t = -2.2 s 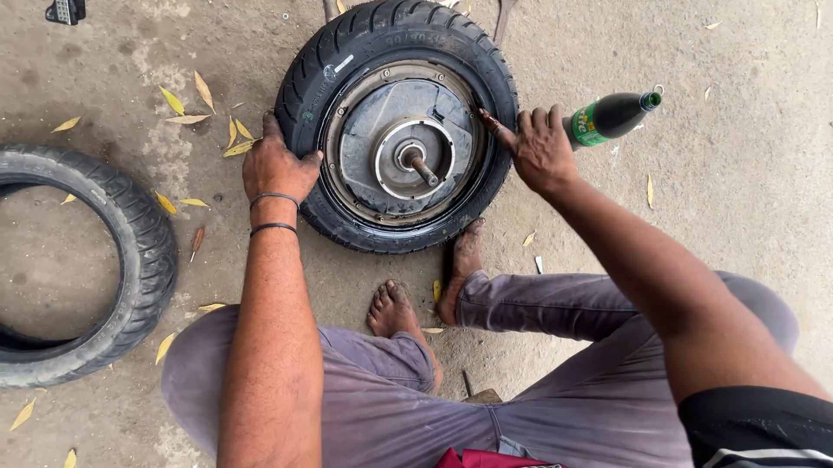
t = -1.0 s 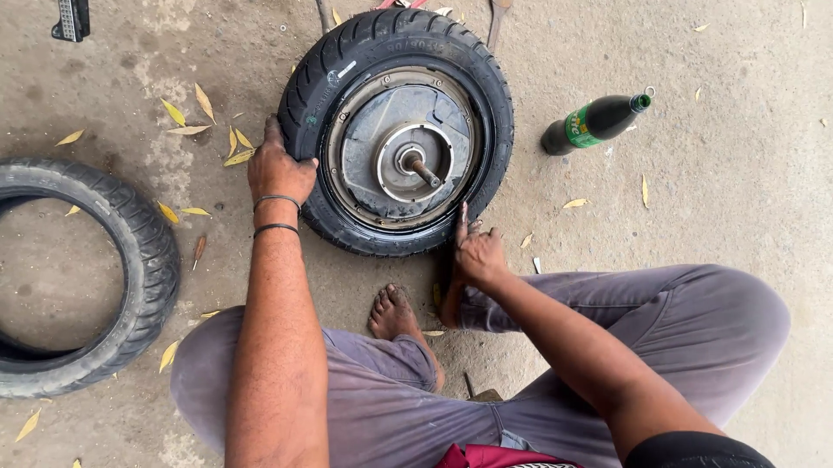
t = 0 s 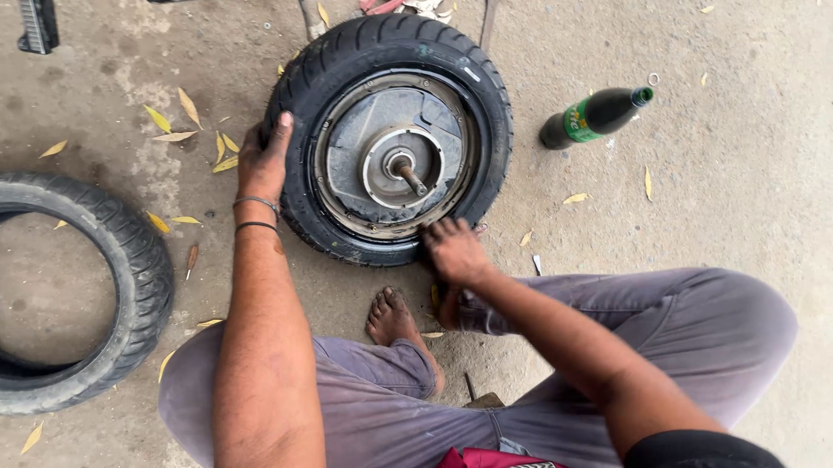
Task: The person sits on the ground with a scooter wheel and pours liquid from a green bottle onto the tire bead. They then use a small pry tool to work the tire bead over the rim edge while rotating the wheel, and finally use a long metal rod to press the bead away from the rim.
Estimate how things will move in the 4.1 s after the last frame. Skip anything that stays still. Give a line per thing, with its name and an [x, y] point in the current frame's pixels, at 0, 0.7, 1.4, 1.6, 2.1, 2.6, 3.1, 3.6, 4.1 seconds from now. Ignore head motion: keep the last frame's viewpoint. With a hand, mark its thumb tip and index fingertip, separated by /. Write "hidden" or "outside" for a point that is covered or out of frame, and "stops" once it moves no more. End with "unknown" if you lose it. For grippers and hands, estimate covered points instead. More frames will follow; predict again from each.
left hand: [289, 110]/[278, 120] [297, 131]/[258, 117] [315, 129]/[266, 112] [317, 126]/[265, 112] [325, 123]/[267, 105] [327, 120]/[268, 102] [328, 126]/[273, 109] stops
right hand: [431, 254]/[420, 222] [601, 110]/[617, 110] [617, 105]/[632, 108] [621, 118]/[637, 112] [491, 146]/[487, 114] [455, 231]/[464, 208] [486, 187]/[490, 152] [474, 225]/[485, 186] [498, 209]/[473, 171]

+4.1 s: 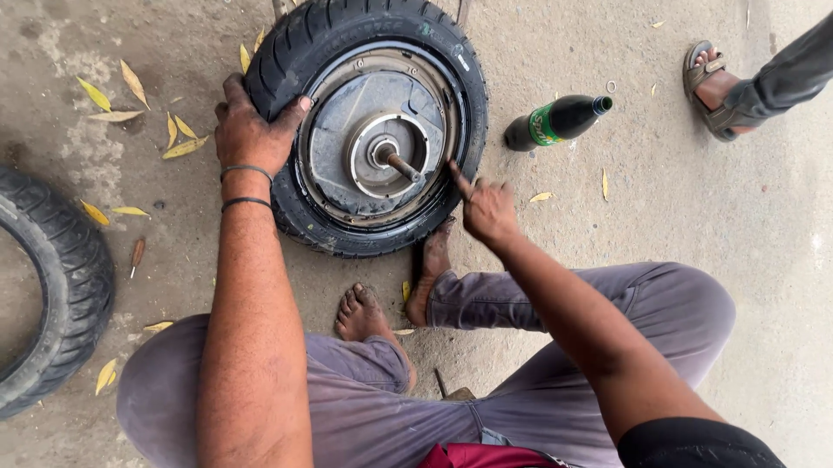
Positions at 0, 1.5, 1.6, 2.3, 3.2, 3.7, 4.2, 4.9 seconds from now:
scooter wheel with black tire: [368, 127] [375, 125] [374, 124] [379, 128] [375, 124] [374, 125] [368, 133] [359, 142]
right hand: [475, 198]/[451, 159] [487, 156]/[459, 119] [481, 116]/[449, 86] [507, 143]/[469, 113] [468, 219]/[462, 173] [478, 133]/[461, 90] [432, 260]/[408, 217] [484, 231]/[482, 202]

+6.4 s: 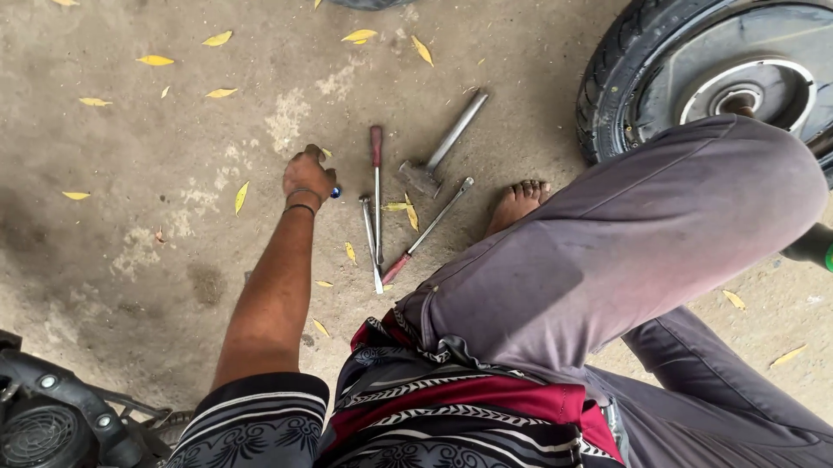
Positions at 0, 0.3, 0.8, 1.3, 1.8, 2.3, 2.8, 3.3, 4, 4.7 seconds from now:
green plastic bottle: [815, 247] [815, 247] [815, 247] [817, 235] [685, 202] [659, 191] [662, 190] [666, 189] [667, 188] [665, 177]
blue bottle cap: [335, 191] [338, 195] [407, 149] [614, 14] outside outside outside outside outside [784, 182]
left hand: [343, 172]/[329, 153] [348, 199]/[349, 166] [370, 106]/[363, 81] [594, 53]/[595, 11] outside [822, 228]/outside outside outside outside [784, 199]/[824, 155]

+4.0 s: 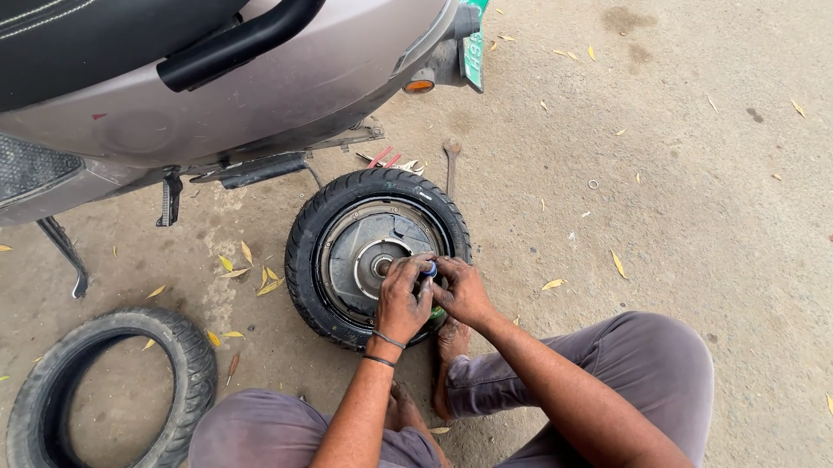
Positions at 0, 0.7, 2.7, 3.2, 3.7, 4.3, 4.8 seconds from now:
green plastic bottle: [432, 306] [425, 303] outside hidden hidden hidden outside
blue bottle cap: [429, 268] [427, 273] outside hidden hidden hidden hidden
flat pry tool with red handle: hidden hidden hidden hidden [539, 385] [485, 308] [405, 194]
left hand: [434, 280]/[427, 266] [423, 289]/[411, 260] outside unknown
right hand: [425, 286]/[425, 265] [418, 296]/[421, 267] [620, 357]/[628, 350] [588, 428]/[592, 428] [546, 419]/[561, 409] [601, 364]/[612, 357] [427, 211]/[440, 209]

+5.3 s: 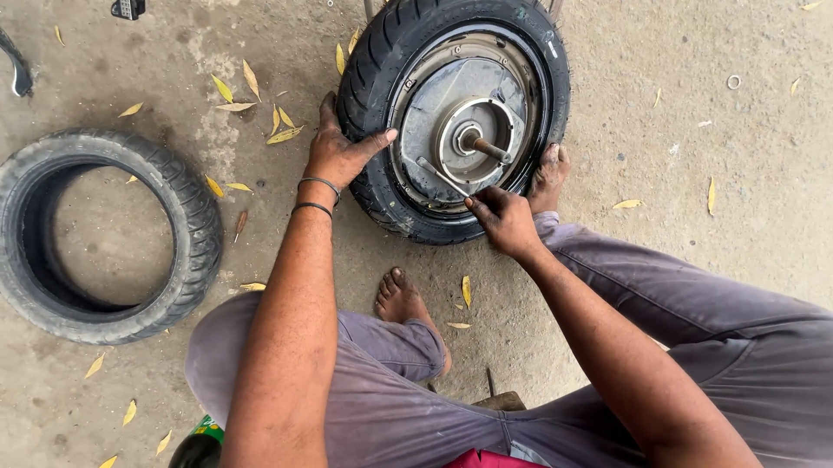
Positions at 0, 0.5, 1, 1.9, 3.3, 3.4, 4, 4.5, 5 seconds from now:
flat pry tool with red handle: [456, 189] [437, 193] [432, 185] [386, 211] [428, 232] [476, 220] [494, 203] [519, 192] [494, 205]
left hand: [392, 134]/[330, 88] [394, 151]/[361, 101] [383, 141]/[361, 95] [384, 136]/[355, 87] [383, 138]/[362, 83] stops
right hand: [470, 203]/[478, 204] [446, 196]/[455, 200] [440, 191]/[456, 186] [366, 223]/[365, 224] [435, 261]/[444, 256] [489, 239]/[495, 234] [500, 211]/[522, 195] [521, 198]/[540, 180] [488, 214]/[496, 188]

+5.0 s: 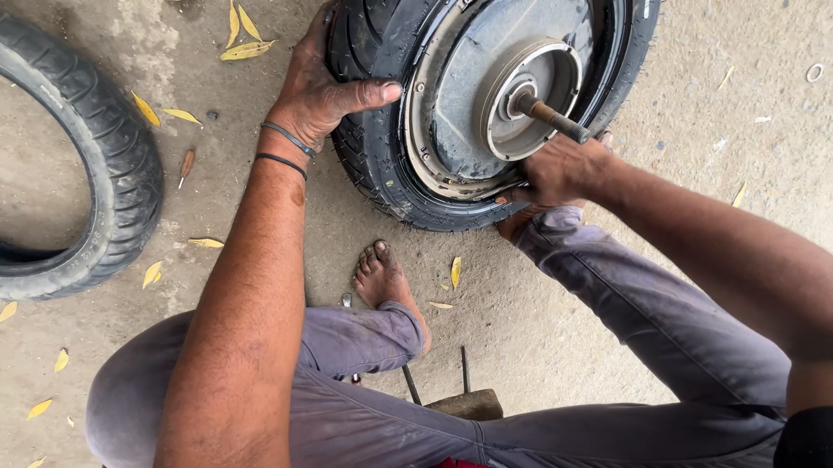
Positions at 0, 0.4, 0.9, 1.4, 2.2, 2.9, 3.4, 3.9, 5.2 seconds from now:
scooter wheel with black tire: [492, 88] [488, 93] [491, 91] [502, 72] [486, 79] [489, 74] stops
flat pry tool with red handle: [508, 190] [488, 213] [469, 218] [469, 205] [444, 212] [504, 175] [514, 183] [458, 220] [516, 185]
left hand: [388, 101]/outside [396, 96]/outside [413, 68]/outside [433, 113]/[375, 52] [385, 73]/outside [397, 73]/outside [396, 72]/outside [414, 57]/outside outside
right hand: [499, 202]/[513, 166] [499, 244]/[503, 248] [460, 250]/[461, 240] [445, 236]/[446, 230] [431, 248]/[435, 244] [512, 173]/[530, 168] [518, 197]/[543, 186] [437, 250]/[439, 239] [522, 202]/[540, 196]

